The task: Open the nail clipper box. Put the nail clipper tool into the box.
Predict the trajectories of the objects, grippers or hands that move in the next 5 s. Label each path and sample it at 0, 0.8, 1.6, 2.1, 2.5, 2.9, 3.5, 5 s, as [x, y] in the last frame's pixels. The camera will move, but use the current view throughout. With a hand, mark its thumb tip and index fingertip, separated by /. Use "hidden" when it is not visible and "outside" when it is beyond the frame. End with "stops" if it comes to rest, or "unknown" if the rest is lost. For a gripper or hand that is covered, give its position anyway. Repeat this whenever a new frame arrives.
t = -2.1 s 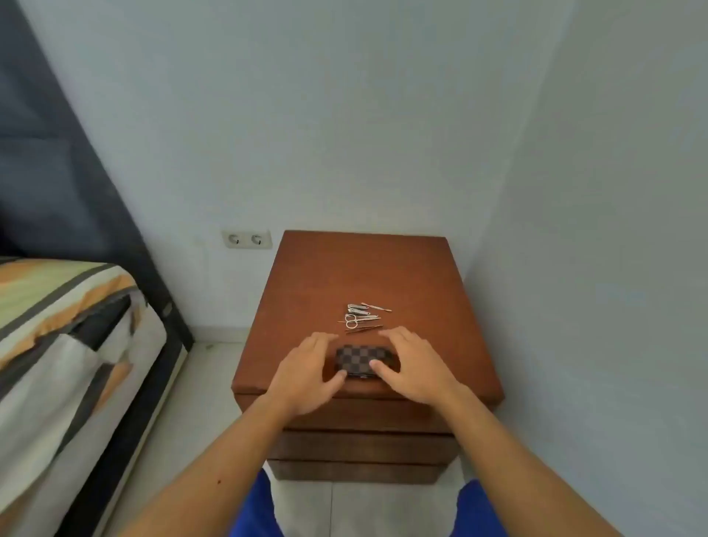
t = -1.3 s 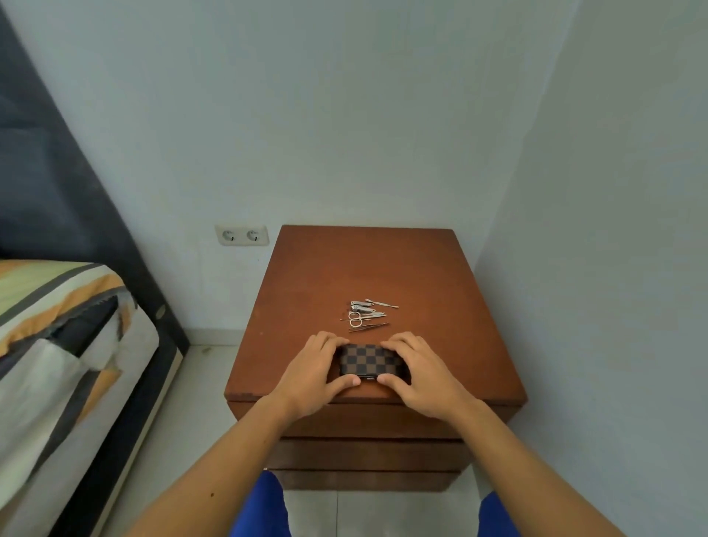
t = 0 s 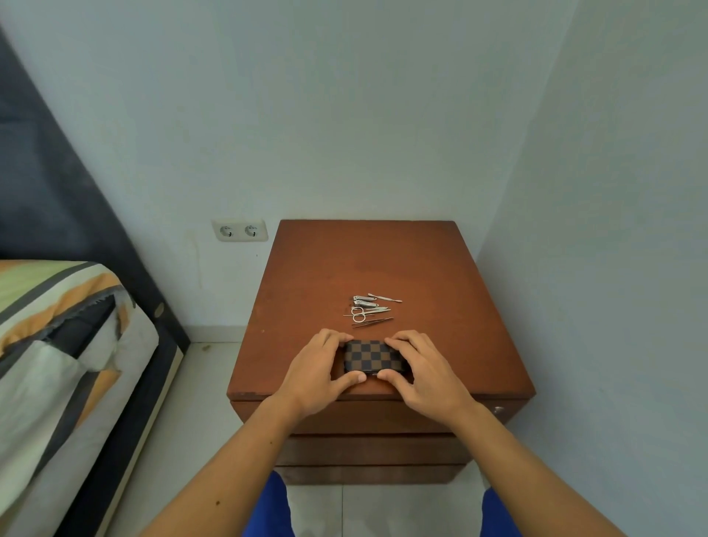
left hand: [364, 369]/[351, 332] [373, 369]/[353, 335] [372, 370]/[354, 338] [373, 371]/[353, 341] [373, 370]/[353, 339] [375, 373]/[353, 336] [366, 382]/[354, 351] [342, 349]/[340, 340]
right hand: [381, 368]/[387, 335] [381, 369]/[388, 341] [384, 366]/[388, 342] [387, 372]/[387, 348] [389, 362]/[389, 345] [390, 331]/[389, 334] [402, 322]/[394, 316] [412, 378]/[410, 368]

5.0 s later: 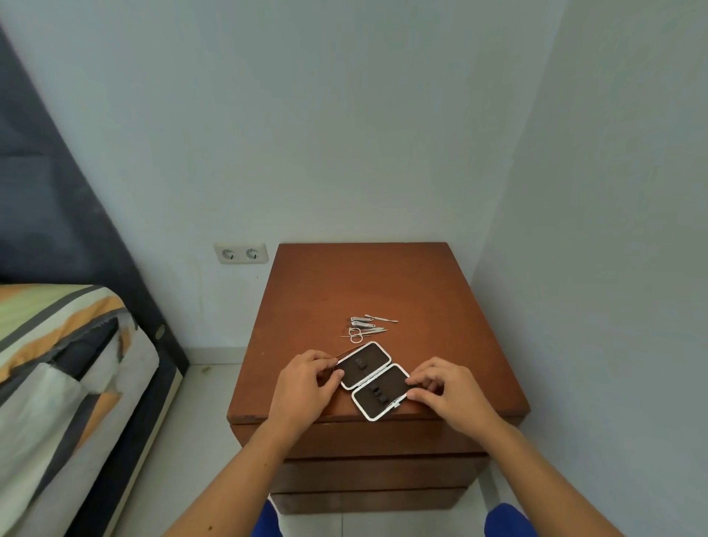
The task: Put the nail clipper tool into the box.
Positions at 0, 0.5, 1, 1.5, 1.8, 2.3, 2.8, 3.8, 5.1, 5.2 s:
silver nail clipper: [363, 324] [363, 324] [363, 324] [363, 324] [363, 324] [356, 322] [370, 314] [375, 375] stops
left hand: [340, 368]/[337, 359] [346, 404]/[328, 408] [352, 405]/[335, 387] [351, 406]/[334, 388] [348, 408]/[330, 354] [349, 404]/[334, 347] stops
right hand: [408, 396]/[406, 386] [407, 374]/[398, 368] [400, 359]/[390, 353] [403, 364]/[392, 358] [389, 341]/[384, 338] [358, 321]/[358, 319] [372, 320]/[377, 316] [369, 373]/[373, 360] [352, 314]/[353, 311] [352, 312]/[353, 308]

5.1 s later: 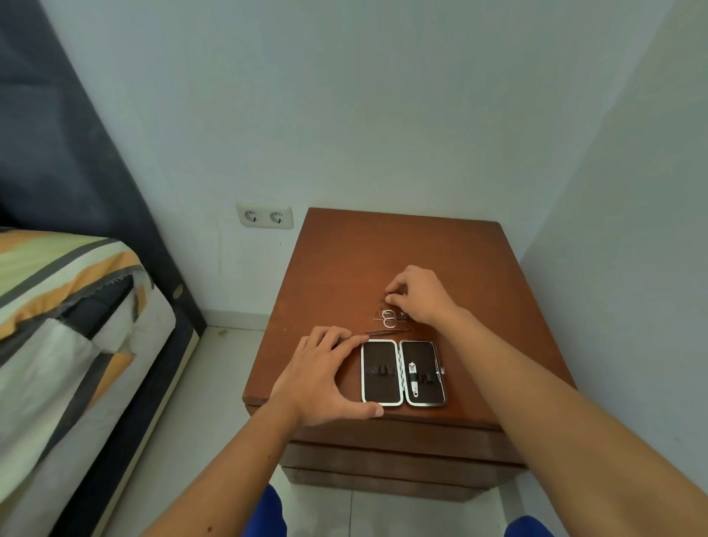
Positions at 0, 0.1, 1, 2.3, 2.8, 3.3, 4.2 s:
slanted silver nail clipper: [393, 295] [396, 301] [428, 371] [429, 381] stops
metal tweezers: [386, 331] [386, 331] [386, 331] [390, 330] [399, 314] [387, 342] [382, 363]
right hand: [387, 296]/[387, 292] [388, 294]/[388, 290] [425, 386]/[424, 361] [407, 326]/[406, 326] [415, 301]/[412, 300] [387, 319]/[393, 317] [381, 382]/[381, 334]

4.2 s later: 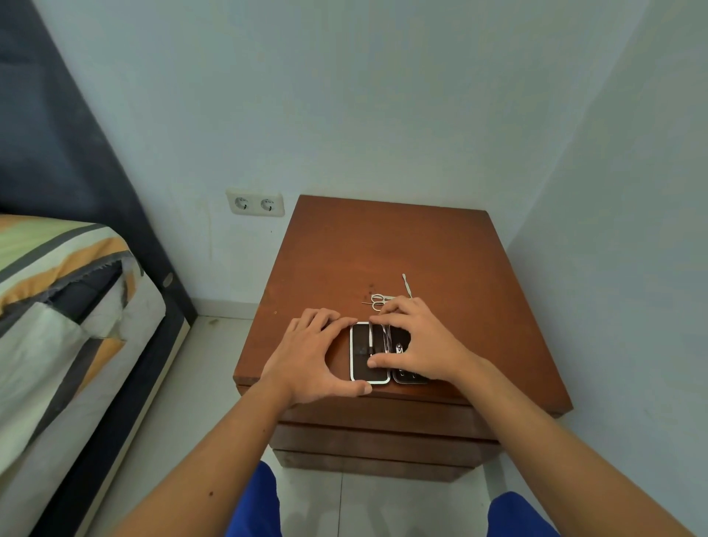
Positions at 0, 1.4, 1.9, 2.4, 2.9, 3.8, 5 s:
small nail scissors: hidden [385, 302] [384, 302] [396, 282] [407, 309] [405, 329] [410, 321]
right hand: [369, 362]/[370, 318] [396, 298]/[393, 296] [386, 300]/[387, 300] [397, 291]/[404, 275] [403, 313]/[401, 295] [400, 332]/[396, 309] [400, 318]/[408, 303]

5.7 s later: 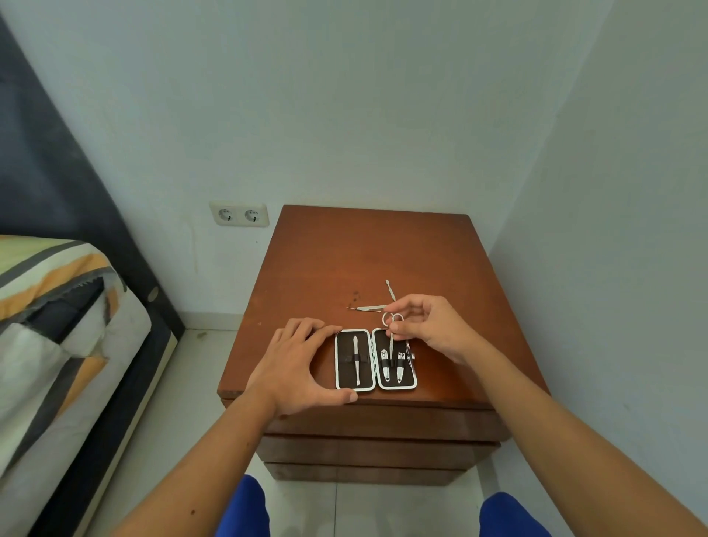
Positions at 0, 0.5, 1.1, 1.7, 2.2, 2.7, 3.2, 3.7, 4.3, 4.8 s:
small nail scissors: [392, 330] [392, 347] [393, 353] stops
thin metal ear pick: [365, 310] [365, 310] [365, 310] [362, 309] [361, 306] [361, 303] [360, 300] [360, 318] [348, 342] [349, 350]
right hand: [391, 333]/[387, 316] [386, 344]/[377, 330] [388, 374]/[383, 333] [359, 305]/[357, 305] [351, 304]/[350, 307] [352, 308]/[354, 311] [360, 297]/[353, 294] [362, 304]/[363, 299] [344, 326]/[349, 319] [348, 342]/[350, 326]

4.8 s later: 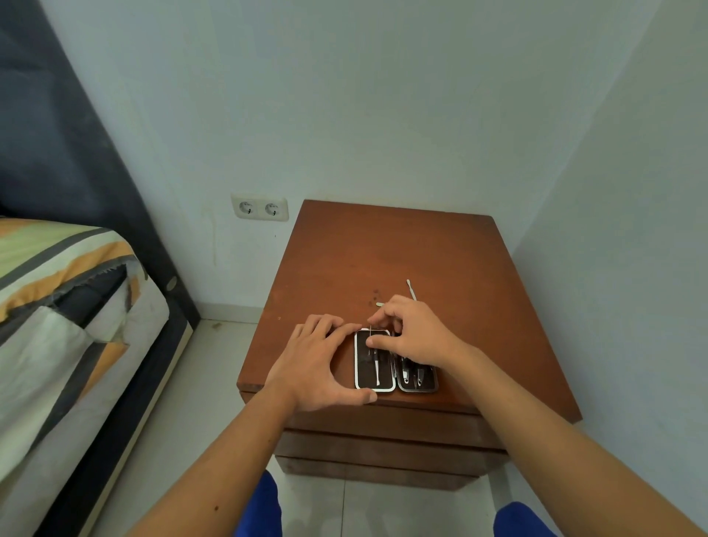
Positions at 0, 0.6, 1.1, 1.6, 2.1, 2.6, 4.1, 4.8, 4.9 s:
flat metal nail file: [383, 304] [383, 304] [383, 304] [383, 304] [383, 304] [392, 305] [382, 331] [387, 355] [387, 357]
right hand: [368, 341]/[370, 325] [368, 367]/[368, 337] [368, 381]/[365, 338] [377, 380]/[366, 335] [374, 379]/[371, 336] [395, 305]/[396, 307] [382, 333]/[379, 311] [382, 372]/[382, 337] [383, 373]/[381, 338]

